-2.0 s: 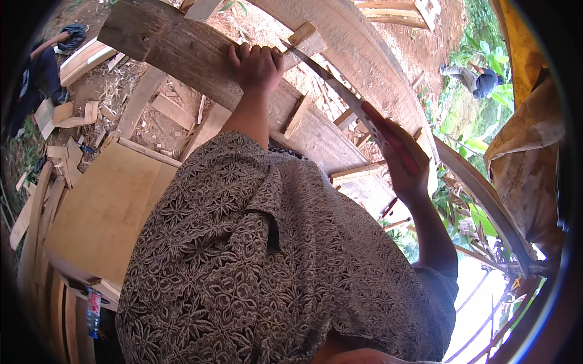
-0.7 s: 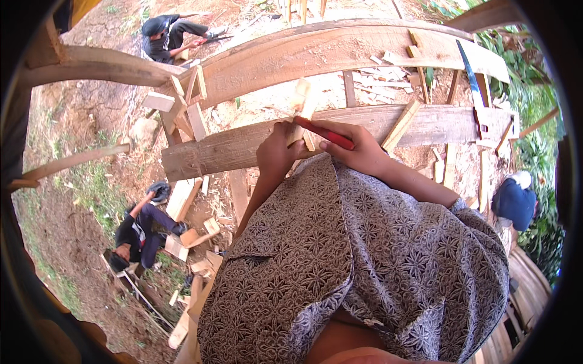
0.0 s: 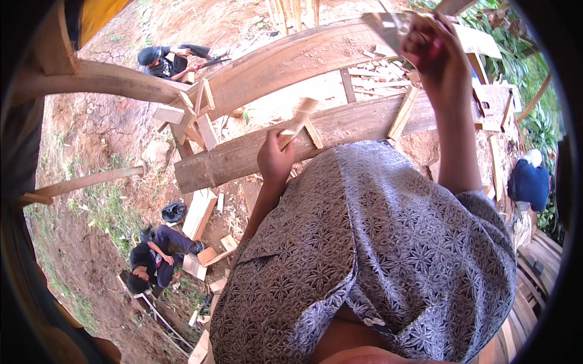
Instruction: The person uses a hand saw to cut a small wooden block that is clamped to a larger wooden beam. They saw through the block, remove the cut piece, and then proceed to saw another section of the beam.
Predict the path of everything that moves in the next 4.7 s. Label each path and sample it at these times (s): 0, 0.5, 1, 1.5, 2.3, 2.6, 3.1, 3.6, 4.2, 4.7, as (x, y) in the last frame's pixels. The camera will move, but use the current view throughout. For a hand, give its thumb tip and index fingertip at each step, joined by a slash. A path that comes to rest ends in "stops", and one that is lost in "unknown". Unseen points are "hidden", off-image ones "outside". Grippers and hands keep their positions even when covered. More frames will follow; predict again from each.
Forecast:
red-handled hand saw: (403, 35) (420, 69) (406, 62) (371, 75) (288, 98) (273, 106) (294, 110) (294, 114) (301, 117) (285, 121)
small notched wooden block: (296, 123) (267, 142) (276, 139) (275, 130) (262, 106) (265, 106) (264, 106) (266, 105) (255, 112) (249, 116)
left hand: (293, 138)/(286, 134) (273, 145)/(281, 142) (266, 154)/(250, 137) (269, 153)/(252, 142) (271, 126)/(252, 129) (273, 123)/(253, 126) (273, 123)/(253, 128) (273, 122)/(254, 126) (269, 132)/(262, 143) (264, 133)/(239, 136)
right hand: (436, 30)/(428, 15) (454, 72)/(451, 70) (442, 65)/(432, 61) (413, 85)/(401, 78) (327, 104)/(310, 94) (295, 112)/(282, 107) (322, 114)/(310, 104) (322, 118)/(315, 108) (316, 124)/(307, 117) (306, 133)/(293, 122)

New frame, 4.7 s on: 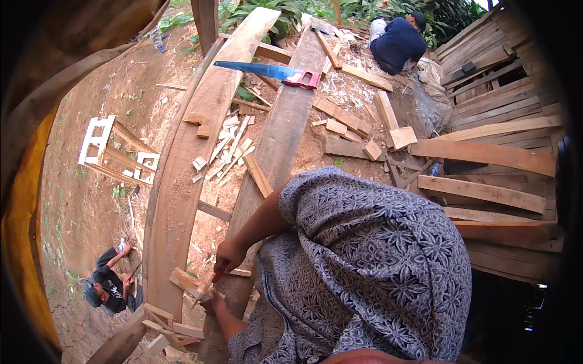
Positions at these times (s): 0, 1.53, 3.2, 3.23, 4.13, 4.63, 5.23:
red-handled hand saw: (211, 284) (214, 295) (203, 306) (202, 307) (188, 314) (189, 320) (186, 321)
left hand: (211, 286)/(202, 302) (220, 289)/(217, 293) (208, 292)/(200, 305) stops
right hand: (230, 275)/(216, 276) (228, 281)/(217, 284) (220, 290)/(202, 304) (218, 292)/(200, 305) (202, 302)/(190, 302) (201, 311)/(188, 315) (193, 311)/(184, 316)

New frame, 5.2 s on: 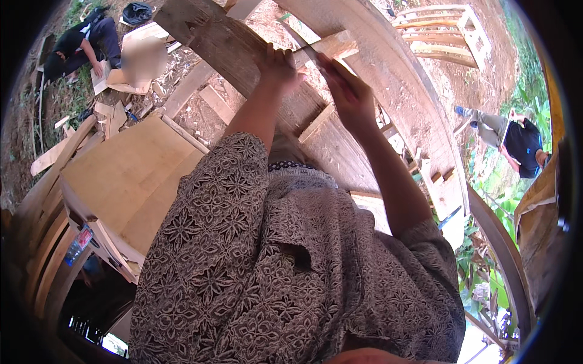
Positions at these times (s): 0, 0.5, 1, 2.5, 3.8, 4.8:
red-handled hand saw: (315, 57) (315, 69) (310, 58) (301, 58) (310, 64) (296, 47)
left hand: (304, 73)/(284, 50) (302, 70)/(284, 48) (305, 74)/(288, 53) (295, 58)/(289, 58) (291, 57)/(284, 62) (294, 59)/(289, 63)
right hand: (332, 86)/(326, 63) (331, 109)/(331, 81) (333, 82)/(328, 62) (311, 93)/(319, 69) (321, 101)/(328, 80) (307, 74)/(304, 50)

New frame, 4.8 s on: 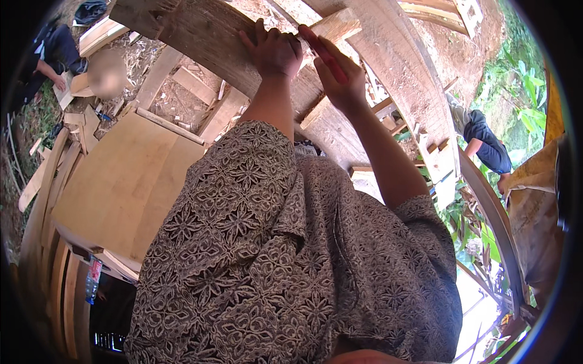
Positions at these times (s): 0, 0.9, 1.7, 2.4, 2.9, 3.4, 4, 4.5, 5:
red-handled hand saw: (305, 33) (337, 65) (315, 36) (355, 84) (350, 81) (336, 69) (334, 54) (329, 64) (345, 66)
small notched wooden block: (326, 30) (331, 31) (340, 30) (331, 32) (331, 36) (331, 33) (333, 33) (334, 45) (336, 46)
left hand: (292, 37)/(285, 41) (298, 34)/(284, 40) (300, 38)/(291, 43) (298, 34)/(283, 43) (301, 37)/(286, 42) (294, 34)/(285, 40) (302, 37)/(290, 38) (303, 42)/(294, 47) (307, 43)/(297, 51)
right hand: (318, 63)/(316, 37) (360, 96)/(357, 71) (322, 52)/(322, 31) (377, 123)/(380, 97) (377, 112)/(370, 80) (339, 100)/(349, 75) (351, 65)/(352, 45) (342, 98)/(347, 70) (373, 106)/(371, 76)

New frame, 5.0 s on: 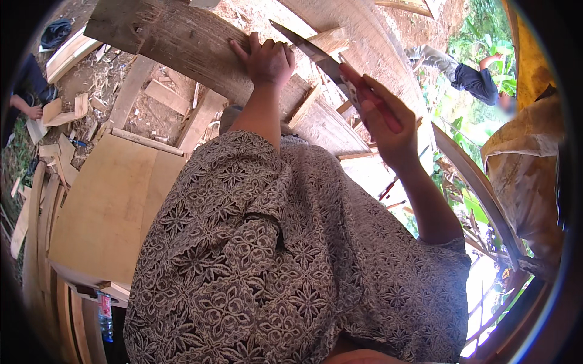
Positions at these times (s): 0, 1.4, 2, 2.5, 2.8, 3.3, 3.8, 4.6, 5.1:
red-handled hand saw: (335, 71) (401, 151) (375, 110) stops
small notched wooden block: (315, 46) (334, 99) (360, 133) (354, 175) (341, 188) (332, 157) (327, 166) (331, 190) (356, 186)
left hand: (287, 46)/(277, 54) (301, 107)/(317, 108) (353, 170)/(348, 146) (352, 208)/(366, 182) (345, 241)/(367, 202) (339, 199)/(359, 171) (333, 200)/(351, 191) (337, 213)/(344, 202) (350, 204)/(379, 198)
right hand: (365, 105)/(361, 79) (430, 210)/(424, 183) (334, 134)/(347, 119) (412, 193)/(393, 182) (409, 188)/(390, 182) (385, 162)/(364, 161) (344, 202)/(335, 172) (351, 220)/(348, 195) (363, 221)/(375, 192)

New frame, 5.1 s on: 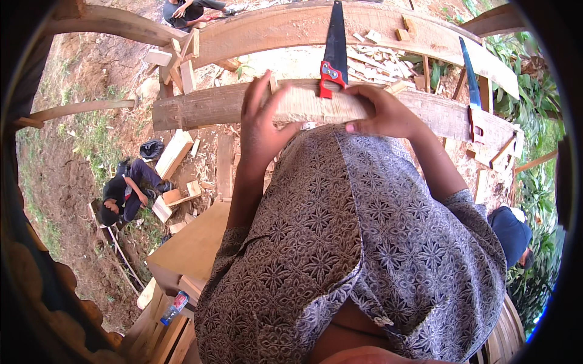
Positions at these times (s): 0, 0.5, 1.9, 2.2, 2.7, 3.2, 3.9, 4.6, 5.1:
small notched wooden block: (319, 106) (319, 96) (314, 103) (271, 79) (239, 65) (169, 92) (169, 92) (249, 67) (248, 65)
left hand: (300, 120)/(285, 86) (303, 108)/(276, 79) (296, 121)/(281, 91) (271, 106)/(247, 88) (251, 78)/(224, 72) (96, 209)/(66, 164) (114, 243)/(69, 184) (253, 95)/(232, 78) (249, 88)/(230, 78)
right hand: (347, 131)/(346, 95) (357, 118)/(354, 82) (327, 92)/(327, 85) (308, 71)/(315, 65) (375, 152)/(372, 152) (388, 145)/(386, 145) (371, 130)/(372, 129) (334, 105)/(342, 92) (332, 103)/(337, 87)

